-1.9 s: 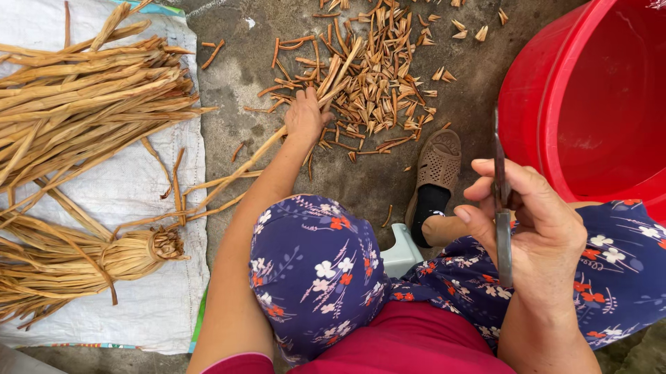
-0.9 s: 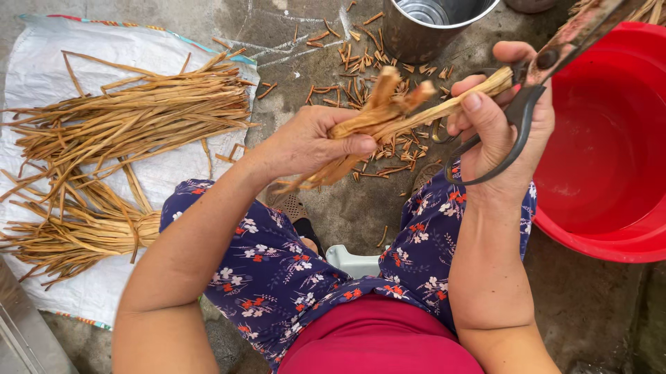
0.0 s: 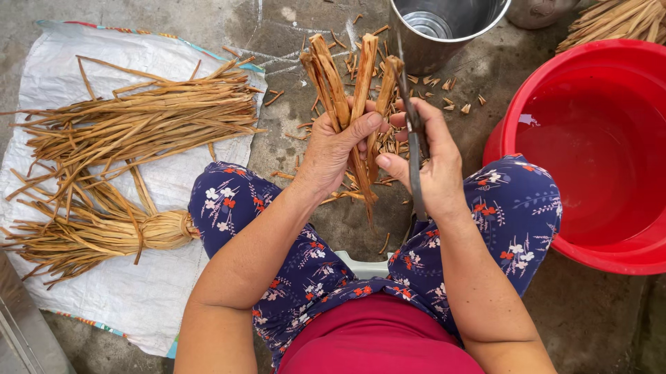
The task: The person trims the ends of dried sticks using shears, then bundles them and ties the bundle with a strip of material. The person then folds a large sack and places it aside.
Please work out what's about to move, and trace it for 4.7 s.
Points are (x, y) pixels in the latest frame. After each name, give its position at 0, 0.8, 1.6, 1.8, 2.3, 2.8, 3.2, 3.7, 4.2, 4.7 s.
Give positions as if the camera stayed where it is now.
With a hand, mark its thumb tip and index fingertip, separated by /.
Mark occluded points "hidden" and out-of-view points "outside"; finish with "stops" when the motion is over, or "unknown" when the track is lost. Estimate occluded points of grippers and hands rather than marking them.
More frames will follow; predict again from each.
large metal shears: (411, 119) (414, 119) (469, 106) (468, 107) (462, 113) (395, 124) (382, 127) (388, 125) (426, 122) (447, 110)
small handful of dried stalks: (352, 114) (363, 120) (381, 145) (370, 139) (379, 141) (347, 120) (344, 121) (348, 122) (369, 140) (385, 152)
left hand: (374, 119)/(375, 111) (381, 124)/(384, 119) (385, 140)/(392, 117) (389, 149)/(382, 136) (393, 156)/(394, 143) (365, 118)/(364, 111) (360, 117)/(360, 111) (364, 120)/(365, 116) (384, 136)/(395, 122) (392, 160)/(402, 121)
right hand: (378, 156)/(410, 98) (383, 145)/(401, 115) (412, 127)/(438, 98) (411, 130)/(438, 97) (402, 134)/(433, 102) (371, 160)/(401, 105) (360, 166)/(387, 114) (370, 158)/(395, 111) (391, 151)/(419, 107) (404, 134)/(436, 95)

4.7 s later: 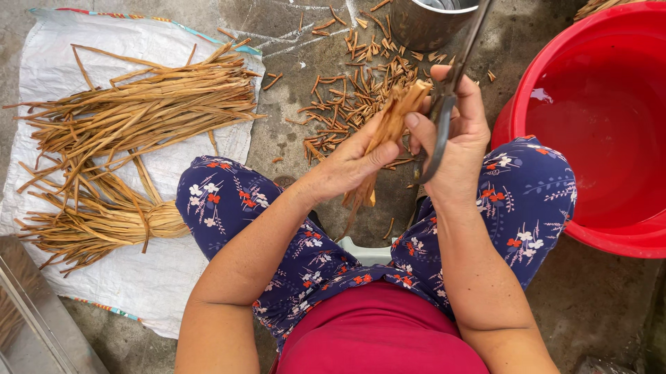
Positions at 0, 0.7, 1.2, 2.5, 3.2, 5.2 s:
large metal shears: (451, 88) (392, 108) (378, 110) (452, 92) (433, 94) (483, 105)
small handful of dried stalks: (385, 135) (346, 110) (342, 109) (360, 128) (360, 124) hidden
left hand: (393, 144)/(403, 101) (359, 103)/(359, 97) (359, 101)/(362, 98) (385, 141)/(377, 114) (375, 121)/(381, 112) unknown
right hand: (405, 116)/(438, 73) (368, 145)/(398, 88) (356, 153)/(381, 100) (409, 120)/(432, 83) (394, 123)/(421, 82) (516, 97)/(494, 94)

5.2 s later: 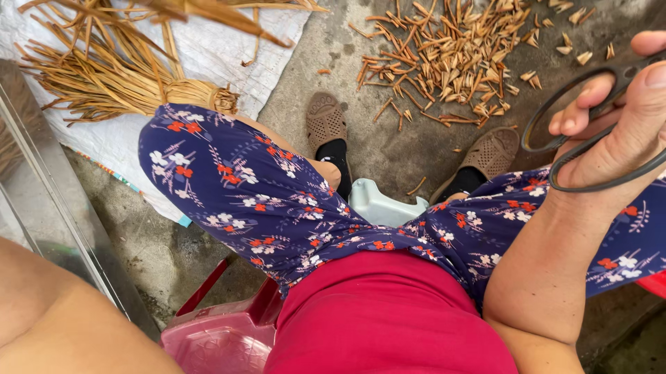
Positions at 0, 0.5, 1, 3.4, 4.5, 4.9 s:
large metal shears: (624, 88) (586, 62) (457, 95) (413, 72) hidden hidden
large bundle of dried stalks: outside outside outside outside hidden (461, 142)
brown tying strip: hidden (257, 36) (257, 36) (272, 13) outside (562, 85)
right hand: (653, 91)/(623, 77) (569, 76)/(571, 70) (443, 117)/(448, 109) (271, 30)/(272, 32) (437, 10)/(380, 25) (508, 128)/(515, 122)

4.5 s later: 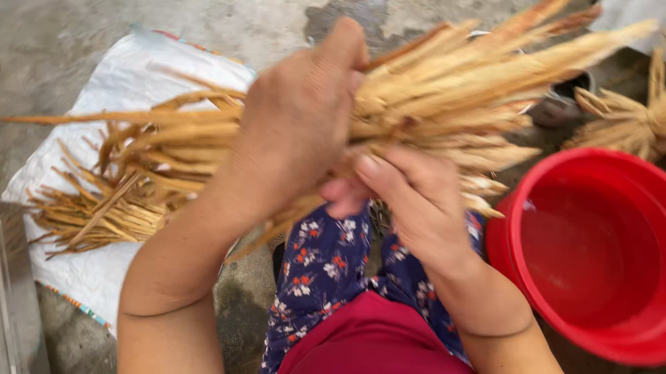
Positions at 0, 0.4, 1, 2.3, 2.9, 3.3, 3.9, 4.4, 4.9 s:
large bundle of dried stalks: (349, 119) (368, 219) (374, 223) (361, 232) (365, 230) stops
brown tying strip: (390, 135) (452, 193) (390, 218) (362, 240) (368, 237) (373, 243) (372, 232) stops
single long dried stalk: hidden (527, 230) (512, 235) (453, 187) (457, 198) (480, 206) (558, 217) (511, 233) (527, 215)
left hand: (345, 84)/(340, 71) (435, 188)/(430, 182) (405, 224)/(412, 213) (374, 253)/(387, 233) (381, 247)/(400, 227) (381, 256)/(403, 236) (384, 238)/(396, 222) (383, 236)/(393, 219) (378, 238)/(391, 220)
right hand: (373, 161)/(344, 169) (439, 225)/(442, 221) (604, 240)/(588, 205) (478, 186)/(489, 170) (476, 198)/(478, 191) (512, 203)/(508, 196) outside (547, 292)/(549, 292) (508, 244)/(492, 207)

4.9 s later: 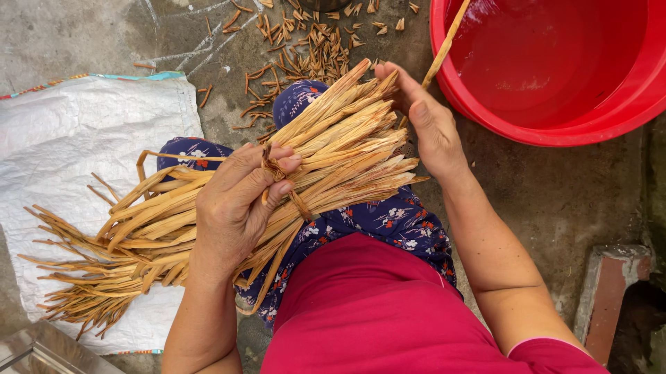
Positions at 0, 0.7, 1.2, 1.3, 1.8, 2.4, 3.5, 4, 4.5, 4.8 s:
large bundle of dried stalks: (271, 185) (271, 186) (267, 174) (273, 175) (272, 170) (286, 165) (280, 172) stops
brown tying strip: (285, 182) (286, 177) (295, 160) (293, 151) (325, 134) (339, 116) (330, 139) (334, 147) (327, 142) (329, 155)
left hand: (296, 183)/(292, 159) (294, 168)/(291, 146) (294, 141)/(293, 129) (292, 140)/(292, 126) (331, 128)/(308, 104) (346, 133)/(332, 122) (333, 137)/(325, 135) (332, 144)/(325, 138) (327, 145)/(320, 134) (328, 154)/(327, 145)
right hand: (436, 95)/(410, 59) (442, 92)/(398, 43) (402, 164)/(391, 92) (329, 172)/(320, 81) (328, 131)/(326, 128) (341, 118)/(337, 109) (334, 140)/(344, 138) (350, 152)/(365, 145) (327, 117)/(329, 103) (340, 165)/(347, 152)

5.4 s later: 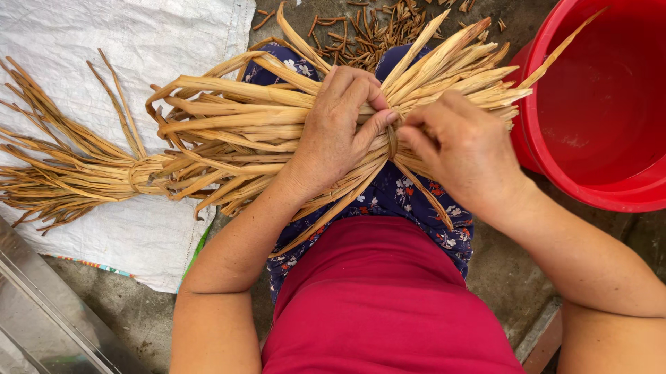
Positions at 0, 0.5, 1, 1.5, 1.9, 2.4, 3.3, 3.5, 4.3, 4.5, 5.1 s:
large bundle of dried stalks: (333, 127) (335, 129) (333, 129) (334, 138) (338, 128) outside (401, 52) (382, 105) (365, 152) (379, 146) (375, 133)
brown tying strip: (392, 130) (390, 112) (390, 120) (370, 139) (352, 131) hidden hidden hidden hidden hidden hidden
single long dried stalk: (549, 60) (549, 60) (549, 60) (549, 60) (549, 60) (549, 60) (549, 60) (549, 60) (505, 85) (509, 67) (299, 81)
left hand: (392, 115)/(378, 104) (370, 117)/(375, 96) (383, 136)/(370, 119) (381, 120)/(360, 62) (430, 100)/(414, 48) (399, 15)/outside (409, 95)/outside (394, 146)/(380, 8) (370, 175)/(363, 85) (375, 190)/(357, 67) (296, 62)/(321, 55)
right hand: (407, 130)/(417, 119) (386, 129)/(404, 110) (393, 127)/(396, 120) (422, 242)/(395, 223) (434, 174)/(396, 128) (457, 29)/outside (401, 89)/outside (353, 150)/(397, 20) (493, 81)/(494, 90) (496, 60)/(509, 63) (421, 77)/(407, 56)

